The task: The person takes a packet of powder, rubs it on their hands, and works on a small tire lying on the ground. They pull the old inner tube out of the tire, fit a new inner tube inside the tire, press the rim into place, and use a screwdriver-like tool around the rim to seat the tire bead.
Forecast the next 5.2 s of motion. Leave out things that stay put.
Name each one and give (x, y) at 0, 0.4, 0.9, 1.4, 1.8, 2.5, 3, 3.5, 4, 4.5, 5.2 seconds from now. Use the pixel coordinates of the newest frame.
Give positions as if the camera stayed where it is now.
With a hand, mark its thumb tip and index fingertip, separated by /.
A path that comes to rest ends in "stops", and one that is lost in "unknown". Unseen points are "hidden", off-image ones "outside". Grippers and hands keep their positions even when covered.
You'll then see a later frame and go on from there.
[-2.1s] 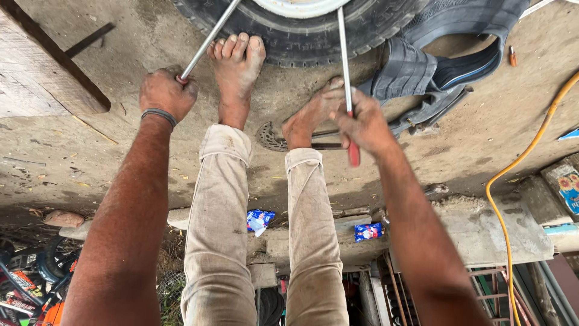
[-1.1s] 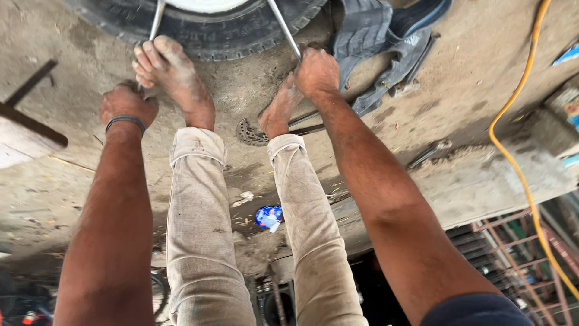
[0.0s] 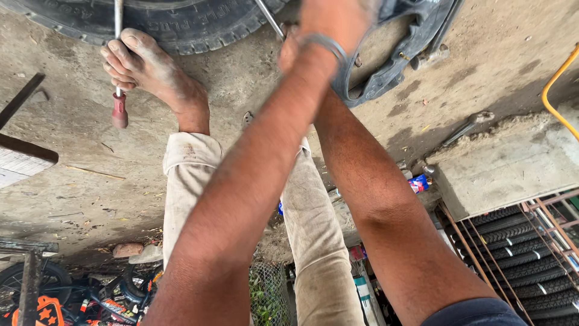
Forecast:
new gray inner tube with blue stripe: (394, 9) (415, 21) outside (95, 29) (109, 50) (162, 32) (165, 30) (163, 22) (147, 18) (138, 22) (140, 20)
screwdriver with bright red handle: (276, 29) (277, 26) (275, 19) (280, 21) hidden hidden hidden hidden (279, 58) stops
left hand: outside/(387, 8) (420, 83)/(426, 72) (77, 2)/outside (146, 46)/(129, 27) (161, 62)/(169, 58) (242, 65)/(219, 50) (194, 33)/(193, 31) (205, 7)/(213, 10) outside/(228, 15) (205, 1)/(213, 3) (204, 4)/(190, 0)
right hand: (285, 38)/(290, 35) (278, 29)/(284, 29) (277, 30)/(289, 32) (275, 30)/(290, 14) (196, 23)/outside (229, 35)/(226, 15) (204, 0)/outside outside outside outside outside

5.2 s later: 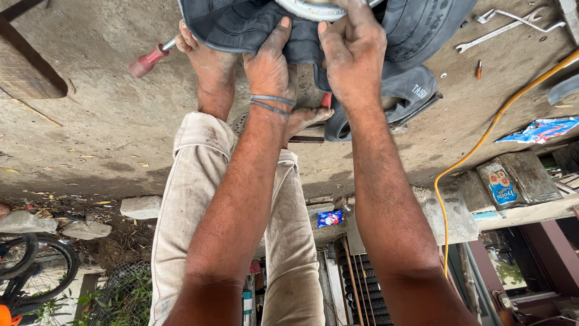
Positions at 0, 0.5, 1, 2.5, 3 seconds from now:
new gray inner tube with blue stripe: (258, 25) (307, 41) (370, 55) (370, 62) (366, 57)
screwdriver with faded red handle: (154, 57) (154, 57) (154, 57) (222, 120) (335, 131)
screwdriver with bright red handle: (327, 100) (327, 100) (333, 112) (323, 114) (323, 114)
left hand: (286, 26)/(269, 12) (294, 10)/(282, 4) (288, 4)/(280, 2) (311, 40)/(300, 29) outside
right hand: (326, 28)/(327, 6) (325, 12)/(331, 28) (309, 98)/(325, 102) (217, 159)/(218, 170) (324, 132)/(332, 130)

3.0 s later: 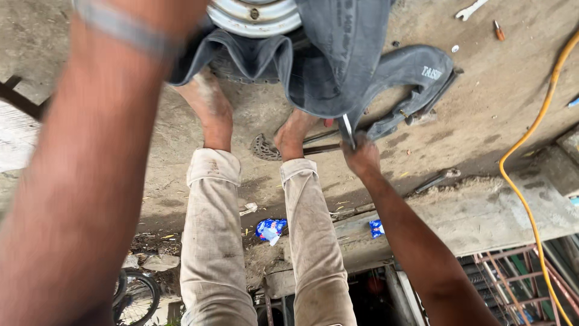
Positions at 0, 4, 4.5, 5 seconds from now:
small black tire on silver rim: (253, 16) hidden (264, 33) (293, 18)
new gray inner tube with blue stripe: (330, 54) hidden (285, 6) (260, 4)
screwdriver with faded red handle: (349, 134) (383, 90) stops
right hand: (337, 137)/(346, 133) (350, 74)/(333, 62) (227, 43)/(234, 8) (232, 44)/(248, 2)

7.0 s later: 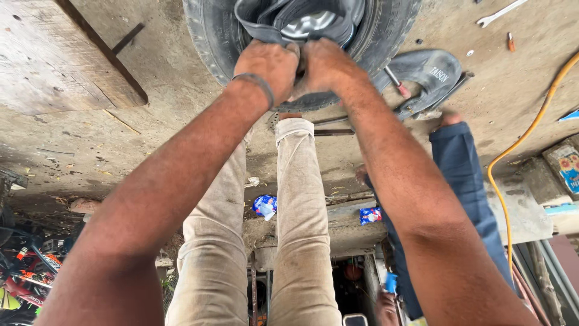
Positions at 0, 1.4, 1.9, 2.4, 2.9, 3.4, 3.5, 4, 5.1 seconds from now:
small black tire on silver rim: (303, 27) (308, 33) (312, 29) (312, 41) (311, 34) (307, 37) stops
new gray inner tube with blue stripe: (289, 18) (288, 34) (312, 29) (331, 42) (323, 31) (315, 36) (314, 34) (301, 36) (313, 40)
left hand: (284, 79)/(284, 60) (315, 107)/(317, 74) unknown
right hand: (291, 102)/(297, 68) (321, 104)/(317, 66) (291, 88)/(311, 59) (288, 75)/(302, 69) (297, 66)/(302, 66) (284, 79)/(290, 81) (284, 72)/(293, 81) (319, 76)/(330, 37) (290, 85)/(292, 74)

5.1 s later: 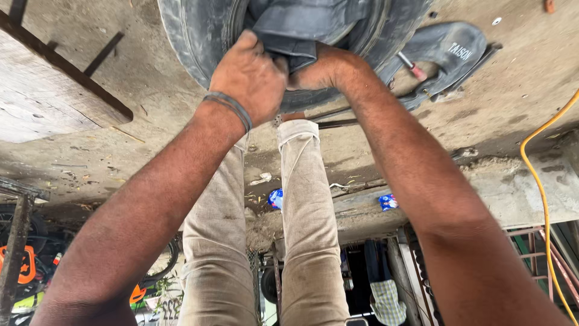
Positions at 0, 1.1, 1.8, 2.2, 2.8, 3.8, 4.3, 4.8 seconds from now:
small black tire on silver rim: (294, 23) (288, 18) outside (295, 6) (295, 0) outside (296, 15) (296, 25)
new gray inner tube with blue stripe: (303, 25) (316, 3) outside (319, 1) outside (318, 6) (340, 19) (316, 22)
left hand: (269, 83)/(262, 73) (359, 51)/(352, 38) outside outside outside (275, 68)/(273, 62) (317, 39)/(315, 0) unknown

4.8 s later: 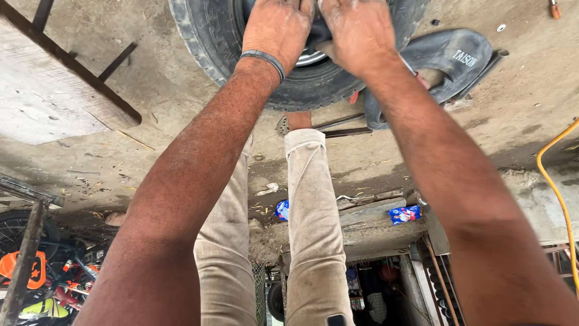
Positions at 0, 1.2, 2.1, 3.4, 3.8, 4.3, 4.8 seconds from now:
small black tire on silver rim: (299, 32) (303, 8) (297, 9) (294, 5) (295, 4) (297, 2) (305, 39)
new gray inner tube with blue stripe: (317, 27) hidden (335, 57) (335, 57) (335, 57) hidden hidden
right hand: (323, 55)/(325, 12) (259, 80)/(292, 38) (231, 101)/(248, 47) (228, 97)/(255, 42) (265, 117)/(283, 53) (275, 121)/(293, 52) (296, 124)/(296, 62)

